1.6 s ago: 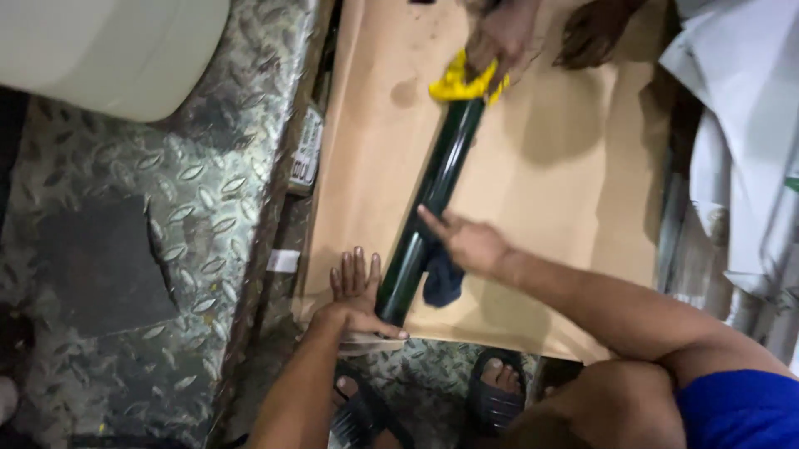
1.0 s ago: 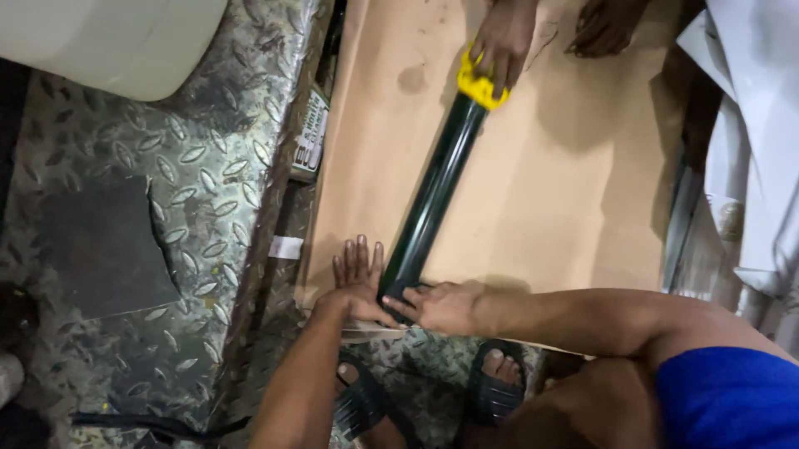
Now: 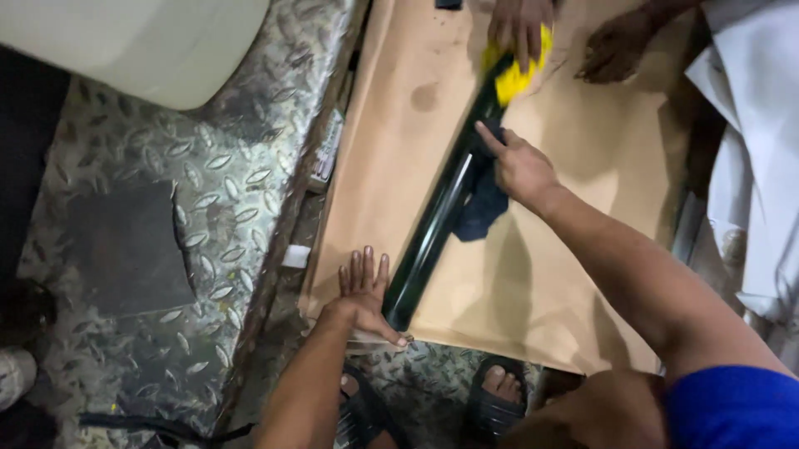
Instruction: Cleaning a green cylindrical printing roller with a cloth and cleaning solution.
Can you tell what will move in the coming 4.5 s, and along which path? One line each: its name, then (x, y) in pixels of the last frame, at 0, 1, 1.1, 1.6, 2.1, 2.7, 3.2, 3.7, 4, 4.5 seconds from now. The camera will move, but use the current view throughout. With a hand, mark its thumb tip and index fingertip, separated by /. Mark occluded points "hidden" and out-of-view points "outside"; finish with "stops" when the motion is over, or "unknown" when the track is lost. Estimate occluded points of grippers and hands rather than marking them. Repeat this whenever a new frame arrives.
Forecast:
dark navy cloth: (482, 197) (467, 233) (473, 210) (470, 208) (456, 176) (444, 187) (492, 171) (414, 268) (490, 165) (406, 279)
right hand: (495, 167)/(472, 133) (476, 199)/(445, 170) (484, 180)/(456, 149) (484, 174)/(454, 148) (470, 191)/(442, 165) (450, 204)/(428, 191) (495, 133)/(471, 112) (430, 287)/(396, 259) (500, 137)/(473, 105) (423, 296)/(389, 275)

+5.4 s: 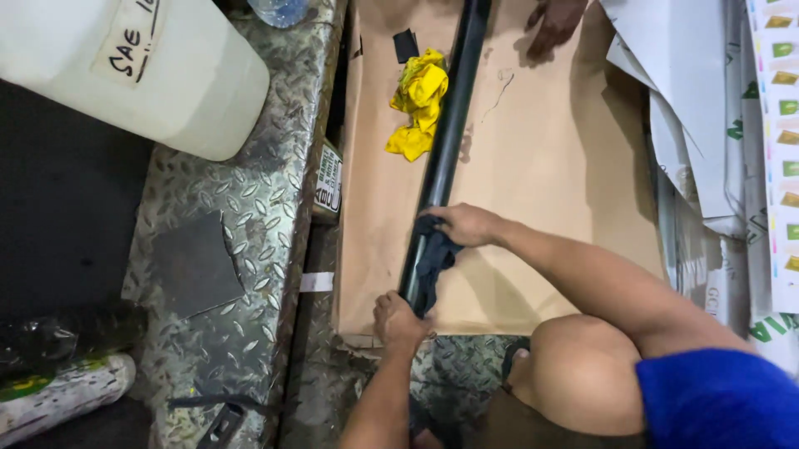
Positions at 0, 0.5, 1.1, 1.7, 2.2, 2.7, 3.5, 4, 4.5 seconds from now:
green cylindrical printing roller: (449, 132) (440, 143) (465, 151) (447, 144) (438, 165) (429, 162) (429, 152) (429, 150) (424, 131)
dark navy cloth: (433, 254) (506, 223) (506, 226) (515, 222) (512, 194) (451, 292) (466, 231) (460, 196) (471, 172)
left hand: (432, 316)/(395, 297) (422, 324)/(393, 302) (463, 331)/(433, 312) (452, 337)/(418, 325) (444, 345)/(422, 315) (444, 347)/(425, 315) (468, 277)/(406, 243) (461, 247)/(403, 202) (461, 248)/(406, 204)
right hand: (441, 227)/(424, 219) (544, 213)/(533, 196) (539, 211)/(533, 194) (550, 205)/(545, 184) (519, 179)/(505, 171) (457, 295)/(434, 285) (437, 208)/(424, 199) (445, 165)/(430, 152) (438, 173)/(425, 164)

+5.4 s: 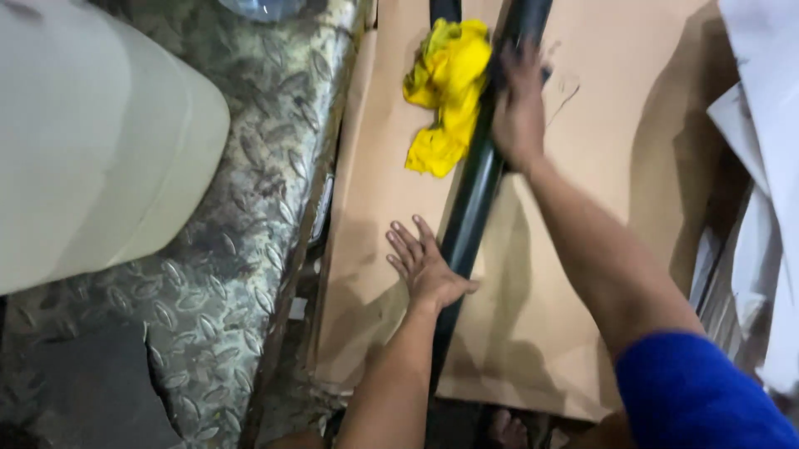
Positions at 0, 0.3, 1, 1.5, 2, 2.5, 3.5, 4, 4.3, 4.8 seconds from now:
green cylindrical printing roller: (482, 172) (485, 163) (480, 180) (477, 179) (483, 195) (479, 190) (485, 184) (489, 190) stops
dark navy cloth: (506, 75) (531, 93) (526, 126) (513, 132) (489, 137) (476, 140) (504, 90) (506, 154) (515, 147) (511, 221)
left hand: (477, 281)/(415, 218) (477, 279)/(415, 214) (472, 292)/(412, 220) (472, 293)/(413, 220) (476, 294)/(418, 229) (471, 289)/(429, 234) stops
right hand: (511, 90)/(510, 49) (546, 53)/(540, 14) (475, 151)/(467, 132) (467, 166)/(460, 149) (480, 155)/(475, 137) (476, 162)/(466, 146) (507, 107)/(496, 84) (515, 172)/(497, 141) (528, 127)/(509, 103) (519, 193)/(495, 166)

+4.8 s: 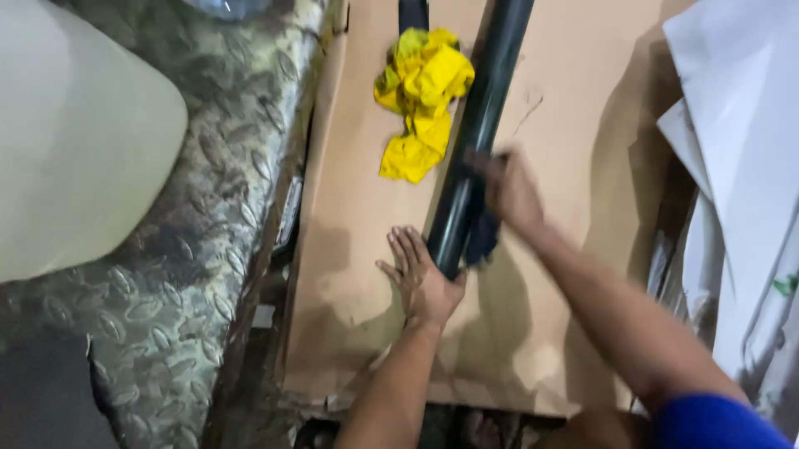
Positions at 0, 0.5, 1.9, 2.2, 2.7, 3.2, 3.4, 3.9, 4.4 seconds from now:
green cylindrical printing roller: (463, 187) (457, 184) (453, 185) (454, 189) (439, 204) (436, 181) (445, 172) (436, 198) (439, 186)
dark navy cloth: (483, 218) (481, 180) (478, 172) (467, 179) (445, 168) (460, 110) (440, 154) (446, 190) (437, 249)
left hand: (462, 279)/(408, 232) (460, 280)/(404, 234) (460, 277)/(403, 233) (457, 282)/(403, 234) (455, 287)/(400, 232) (446, 269)/(393, 229) (454, 272)/(398, 223) (411, 246)/(403, 224) (417, 322)/(392, 300)
right hand: (490, 191)/(465, 164) (487, 148)/(468, 125) (475, 118)/(476, 80) (468, 162)/(485, 138) (444, 153)/(456, 127) (477, 69)/(473, 69) (438, 162)/(449, 138) (431, 182)/(436, 159) (428, 264)/(426, 242)

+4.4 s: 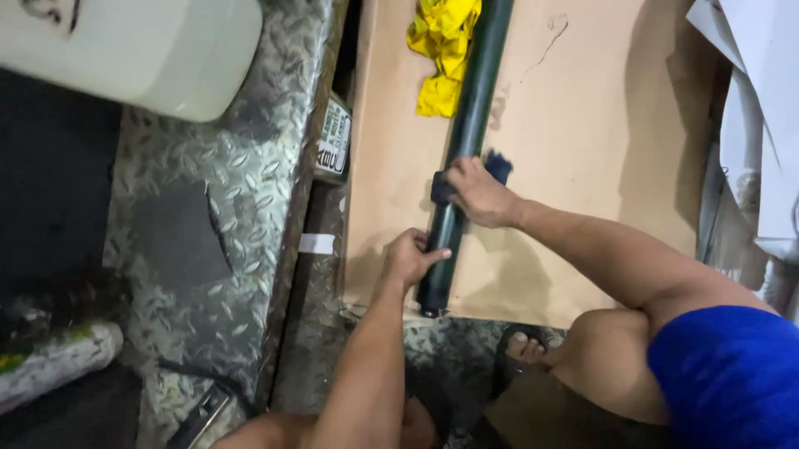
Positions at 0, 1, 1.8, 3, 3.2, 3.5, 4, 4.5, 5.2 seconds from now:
green cylindrical printing roller: (467, 135) (467, 117) (492, 102) (491, 91) (488, 89) (493, 74) (495, 81) (488, 96) (488, 96)
dark navy cloth: (462, 182) (533, 140) (557, 133) (542, 152) (540, 151) (542, 143) (525, 148) (496, 167) (506, 86)
left hand: (448, 260)/(427, 245) (450, 295)/(423, 273) (480, 297)/(448, 271) (478, 291)/(446, 268) (473, 288)/(444, 265) (480, 291)/(448, 262) (483, 293)/(447, 257) (489, 189)/(490, 186) (497, 124)/(449, 56)
right hand: (454, 196)/(453, 176) (538, 108)/(544, 108) (573, 97)/(569, 97) (557, 107)/(548, 105) (552, 107)/(546, 103) (554, 104)/(549, 98) (543, 111)/(533, 101) (519, 144)/(506, 120) (517, 83)/(521, 52)

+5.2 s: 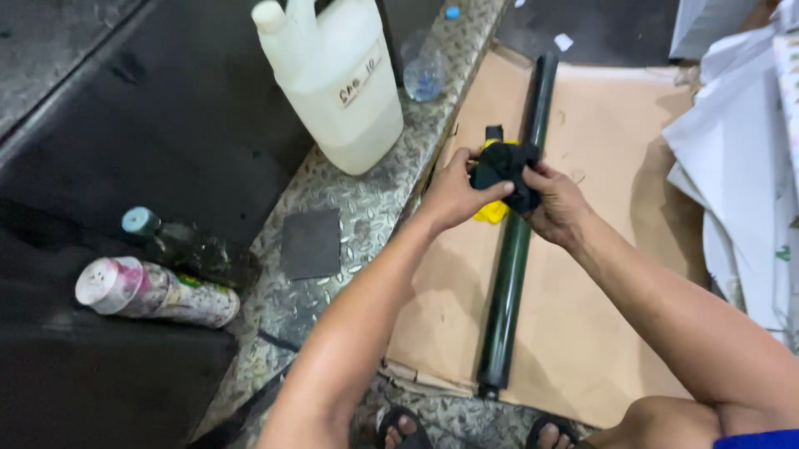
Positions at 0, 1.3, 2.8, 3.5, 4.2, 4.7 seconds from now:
dark navy cloth: (507, 172) (446, 185) (384, 71) (385, 45) (544, 226) (518, 331)
left hand: (502, 187)/(477, 160) (425, 168)/(414, 170) (415, 194)/(408, 184) (412, 195)/(407, 189) (464, 240)/(462, 227) (510, 410)/(472, 339)
right hand: (512, 169)/(514, 158) (466, 178)/(459, 172) (390, 55)/(386, 44) (393, 31)/(382, 14) (554, 214)/(541, 203) (525, 343)/(512, 337)

